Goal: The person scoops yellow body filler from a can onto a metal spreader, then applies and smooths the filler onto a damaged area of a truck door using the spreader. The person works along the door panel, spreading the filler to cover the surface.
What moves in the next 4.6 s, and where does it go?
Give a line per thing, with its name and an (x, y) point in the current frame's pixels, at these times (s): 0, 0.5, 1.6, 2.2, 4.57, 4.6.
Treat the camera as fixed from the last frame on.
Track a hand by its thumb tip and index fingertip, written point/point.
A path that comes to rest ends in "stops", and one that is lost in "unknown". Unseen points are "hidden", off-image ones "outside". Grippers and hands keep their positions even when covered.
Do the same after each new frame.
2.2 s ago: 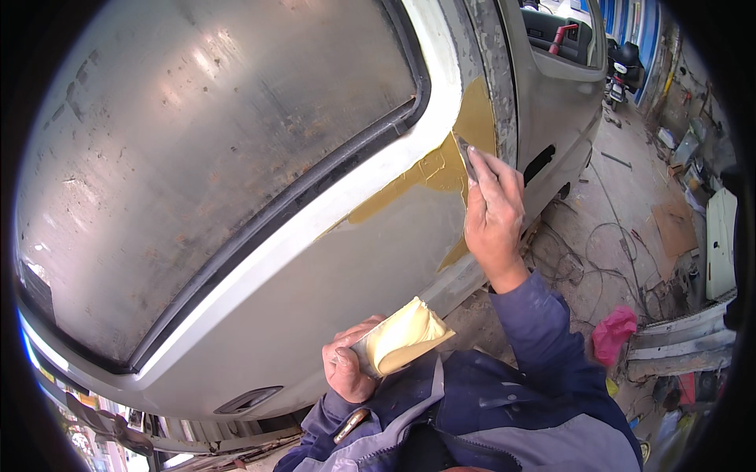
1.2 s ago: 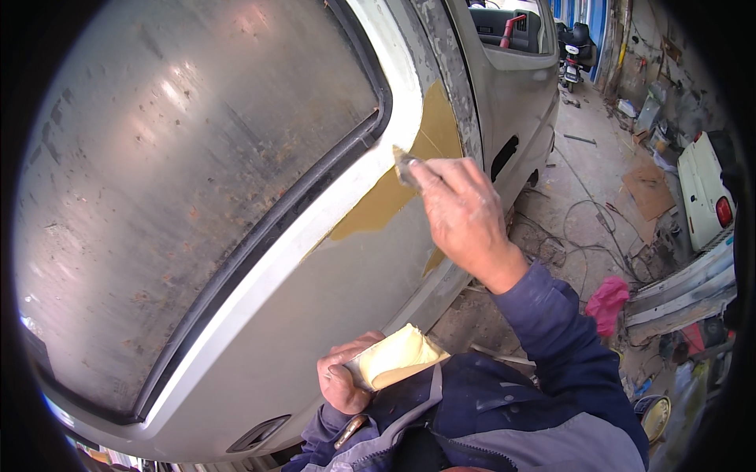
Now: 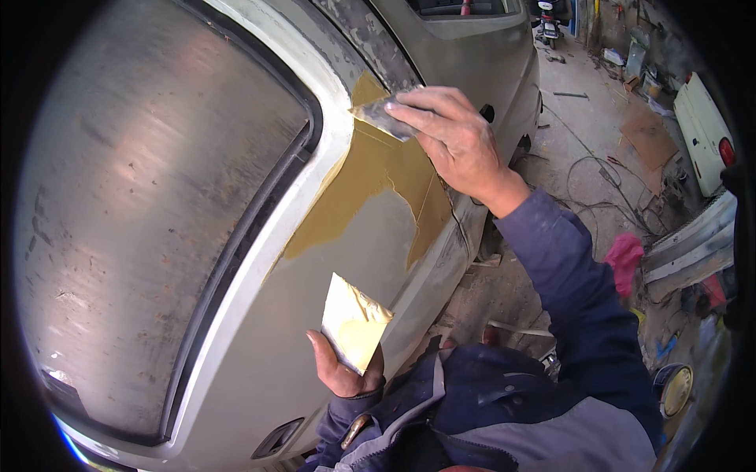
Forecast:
thin metal spreader: (389, 116) (412, 202) (438, 260) (456, 169) (441, 239) (439, 243)
metal plate heaped with yellow filler: (354, 322) (347, 334) (341, 329) (364, 320) (392, 257) (391, 258)
left hand: (302, 334)/(330, 296) (299, 346)/(326, 310) (296, 329)/(324, 302) (308, 326)/(344, 295) (337, 279)/(372, 248) (335, 281)/(371, 249)
right hand: (418, 132)/(395, 114) (431, 217)/(406, 214) (439, 256)/(433, 253) (463, 165)/(450, 166) (477, 258)/(448, 241) (470, 265)/(438, 250)

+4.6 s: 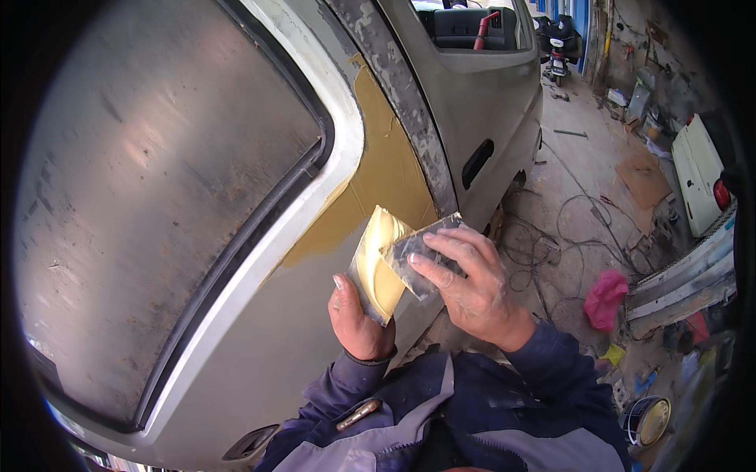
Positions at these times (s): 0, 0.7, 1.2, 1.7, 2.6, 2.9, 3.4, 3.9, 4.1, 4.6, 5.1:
thin metal spreader: (424, 255) (373, 54) (337, 75) (333, 29) (293, 27) outside outside (304, 6) (342, 48) (399, 165) (402, 228)
metal plate heaped with yellow filler: (380, 265) (286, 293) (293, 297) (297, 302) (297, 297) (299, 303) (319, 302) (314, 325) (326, 322) (346, 309) (364, 264)
left hand: (329, 279)/(364, 256) (235, 326)/(262, 281) (230, 323)/(270, 277) (234, 326)/(272, 276) (233, 319)/(278, 271) (238, 326)/(273, 280) (253, 325)/(287, 288) (252, 353)/(289, 309) (260, 349)/(297, 307) (278, 331)/(312, 296) (306, 280)/(342, 252)
right hand: (450, 277)/(423, 260) (386, 63)/(390, 55) (349, 105)/(345, 75) (336, 59)/(341, 32) (306, 45)/(306, 20) outside outside (337, 8)/(305, 2) (365, 58)/(336, 49) (419, 181)/(394, 173) (418, 253)/(397, 225)

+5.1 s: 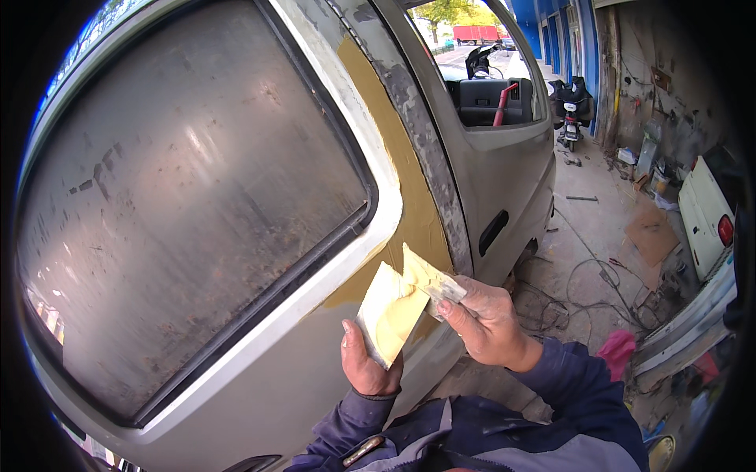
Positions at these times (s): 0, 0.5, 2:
thin metal spreader: (431, 282) (385, 104) (449, 310)
metal plate heaped with yellow filler: (391, 314) (359, 337) (414, 310)
left hand: (338, 322)/(373, 301) (304, 347)/(341, 317) (371, 328)/(400, 311)
right hand: (443, 303)/(428, 279) (426, 120)/(391, 108) (468, 330)/(446, 322)

